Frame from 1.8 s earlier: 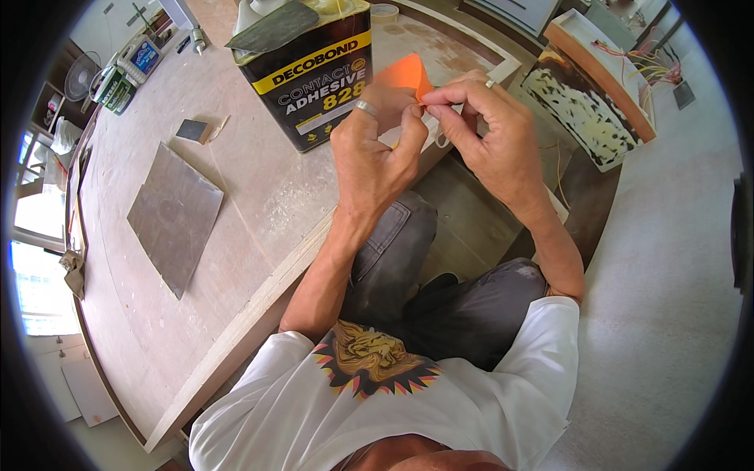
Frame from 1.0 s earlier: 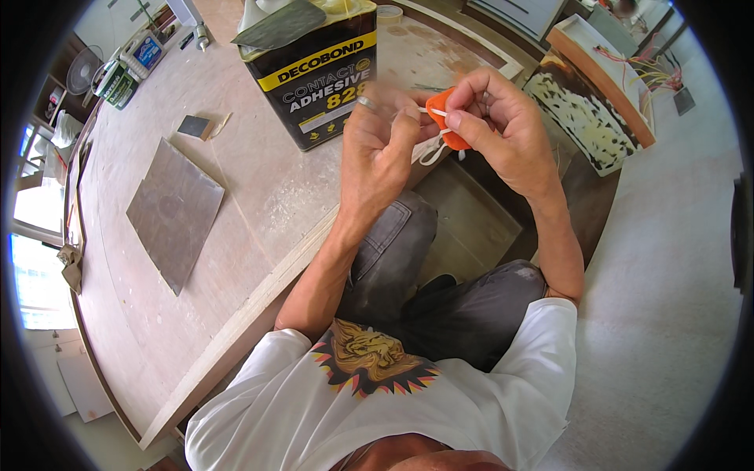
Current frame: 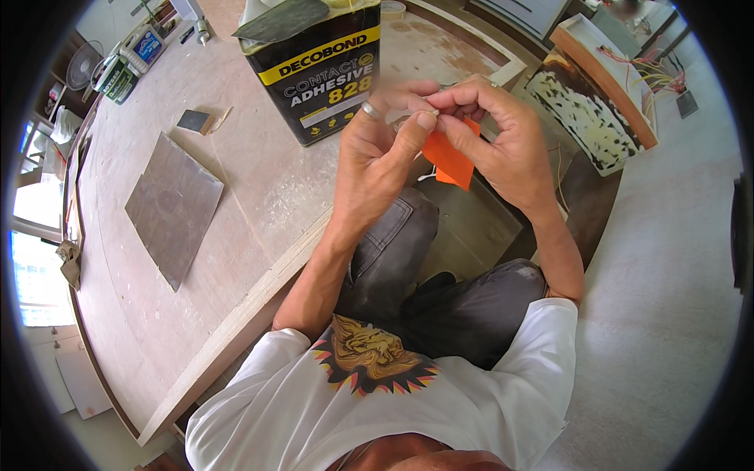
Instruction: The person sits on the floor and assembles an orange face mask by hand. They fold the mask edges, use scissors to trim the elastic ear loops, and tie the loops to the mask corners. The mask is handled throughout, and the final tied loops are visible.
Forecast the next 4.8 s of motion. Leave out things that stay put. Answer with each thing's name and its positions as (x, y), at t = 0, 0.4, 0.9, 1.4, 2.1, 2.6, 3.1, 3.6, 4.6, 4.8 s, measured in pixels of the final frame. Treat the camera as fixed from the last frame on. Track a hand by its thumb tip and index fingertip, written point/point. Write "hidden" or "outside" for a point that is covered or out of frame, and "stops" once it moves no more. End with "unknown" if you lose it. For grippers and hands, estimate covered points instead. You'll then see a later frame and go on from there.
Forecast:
orange face mask with white ear loops: (449, 154) (437, 159) (439, 160) (444, 149) (447, 140) (444, 140) (436, 159) (430, 167) (431, 173) (436, 172)
left hand: (428, 118)/(430, 108) (438, 123)/(429, 107) (416, 115)/(416, 116) (425, 116)/(423, 114) (414, 106)/(428, 106) (423, 116)/(423, 111) (426, 116)/(424, 104) (421, 114)/(412, 110) (427, 147)/(415, 134) (426, 146)/(412, 132)
right hand: (449, 110)/(437, 101) (445, 107)/(441, 99) (446, 108)/(447, 99) (433, 114)/(431, 108) (438, 112)/(426, 97) (439, 111)/(437, 100) (443, 114)/(444, 105) (439, 119)/(436, 113) (435, 133)/(436, 122) (439, 135)/(437, 125)

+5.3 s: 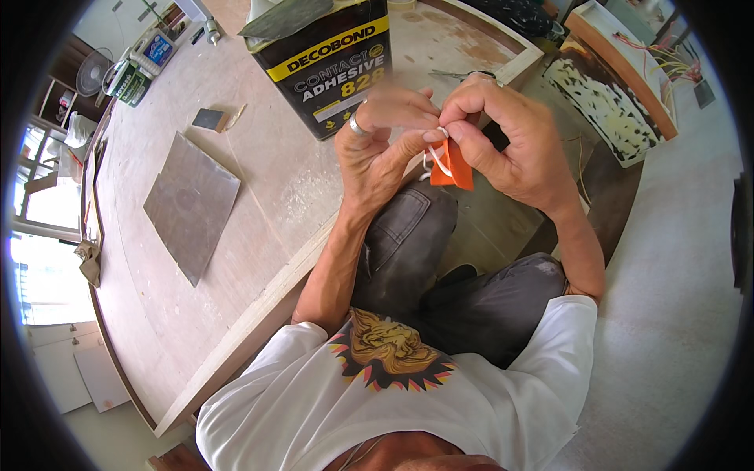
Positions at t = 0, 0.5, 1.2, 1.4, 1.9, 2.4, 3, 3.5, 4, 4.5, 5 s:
orange face mask with white ear loops: (450, 164) (451, 171) (449, 175) (445, 168) (431, 164) (449, 171) (456, 161) (446, 152) (447, 157) (455, 157) (462, 150)
left hand: (439, 137)/(427, 123) (435, 144)/(426, 131) (429, 131)/(419, 119) (427, 122)/(421, 110) (411, 121)/(399, 110) (431, 127)/(422, 112) (406, 116)/(406, 112) (414, 102)/(418, 100) (405, 93)/(419, 101) (449, 118)/(450, 111) (439, 113)/(438, 112)
right hand: (450, 122)/(451, 113) (449, 133)/(448, 122) (446, 131)/(438, 117) (446, 118)/(442, 109) (446, 132)/(443, 118) (450, 121)/(454, 114) (467, 107)/(471, 104) (465, 101)/(469, 96) (449, 112)/(458, 108) (457, 105)/(456, 104) (451, 115)/(454, 103)

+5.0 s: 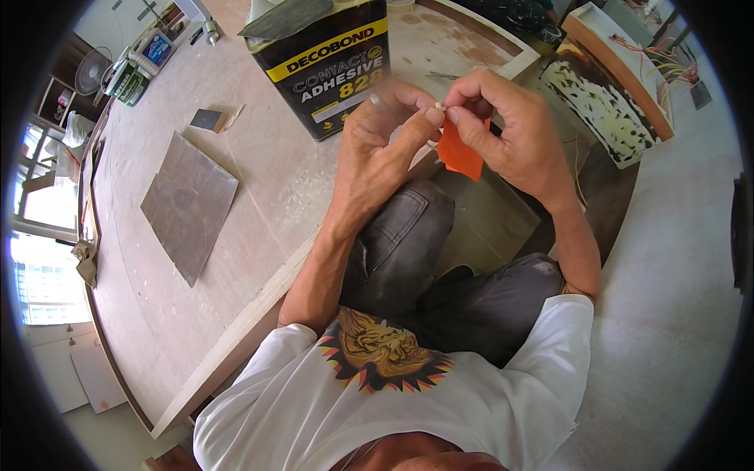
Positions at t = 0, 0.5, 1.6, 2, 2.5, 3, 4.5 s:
orange face mask with white ear loops: (461, 150) (455, 164) (447, 172) (447, 154) (466, 156) (454, 153) (469, 127)
left hand: (437, 114)/(437, 112) (437, 113)/(439, 120) (433, 124)/(435, 122) (427, 114)/(428, 114) (437, 134)/(434, 132) (428, 94)/(429, 76) (455, 133)/(432, 76)
right hand: (450, 115)/(452, 103) (447, 131)/(448, 115) (458, 114)/(462, 112) (480, 102)/(481, 100) (481, 92)/(481, 88) (451, 117)/(464, 93) (537, 41)/(530, 36)

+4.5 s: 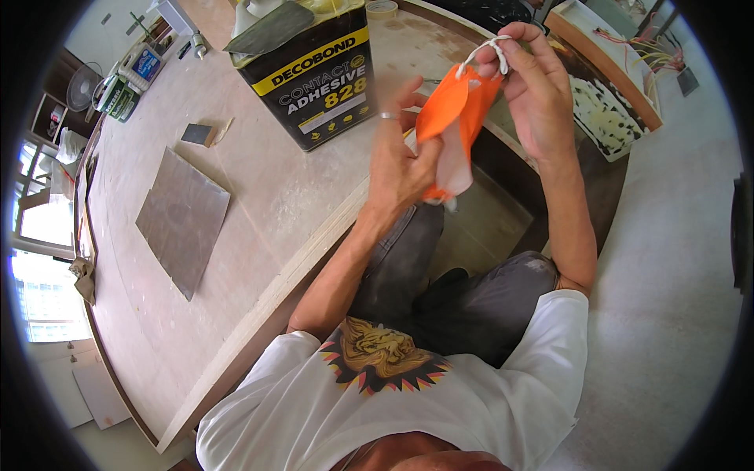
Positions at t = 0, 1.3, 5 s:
orange face mask with white ear loops: (454, 130) (434, 93) (457, 320)
left hand: (441, 137)/(416, 81) (369, 81)/(381, 52) (160, 295)/(139, 235)
right hand: (517, 39)/(510, 35) (491, 102)/(504, 70) (662, 388)/(676, 432)

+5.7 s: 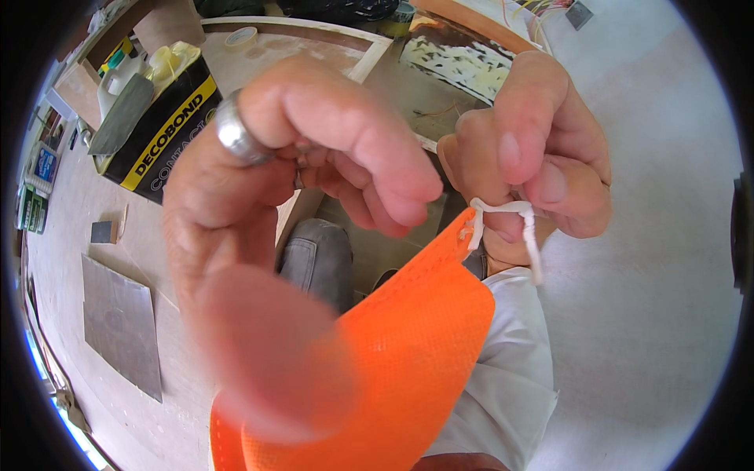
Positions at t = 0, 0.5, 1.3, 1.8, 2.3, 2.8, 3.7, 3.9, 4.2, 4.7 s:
orange face mask with white ear loops: (383, 359) (427, 377) (416, 289) (423, 180) (380, 148) (365, 152) (347, 177) (348, 160) (361, 166) (338, 161)
left hand: (128, 451)/(367, 161) outside/(311, 397) (111, 331)/(128, 326) (206, 130)/(244, 115) (381, 97)/(368, 81) (353, 93)/(351, 88) (343, 97)/(343, 96) (340, 97)/(341, 96) (344, 98)/(345, 94) (352, 101)/(344, 88)
right hand: (542, 184)/(518, 143) (516, 257)/(531, 139) (397, 182)/(371, 154) (449, 48)/(429, 23) (401, 66)/(404, 39) (382, 86)/(378, 68) (374, 103)/(377, 93) (375, 100)/(378, 89) (377, 92)/(386, 79) (372, 101)/(373, 91)

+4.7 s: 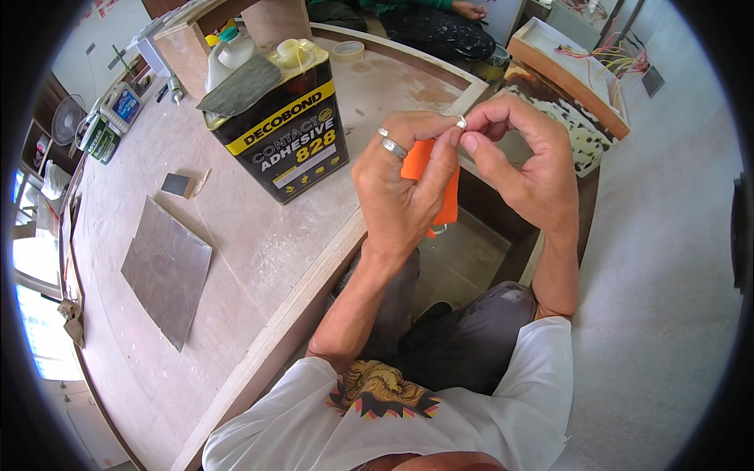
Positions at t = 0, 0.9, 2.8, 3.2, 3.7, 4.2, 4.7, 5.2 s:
orange face mask with white ear loops: (434, 184) (452, 193) (431, 201) (429, 227) (422, 182) (427, 193) (435, 206) (414, 177)
left hand: (454, 135)/(450, 123) (457, 144)/(458, 132) (444, 156)/(439, 150) (440, 150)/(435, 144) (443, 152)/(436, 141) (445, 151)/(439, 140) (438, 153)/(435, 146) (442, 160)/(436, 152)
right hand: (471, 139)/(473, 130) (482, 135)/(481, 123) (461, 148)/(460, 143) (462, 148)/(463, 142) (459, 143)/(466, 139) (465, 145)/(467, 140) (457, 150)/(459, 146) (465, 154)/(464, 148)

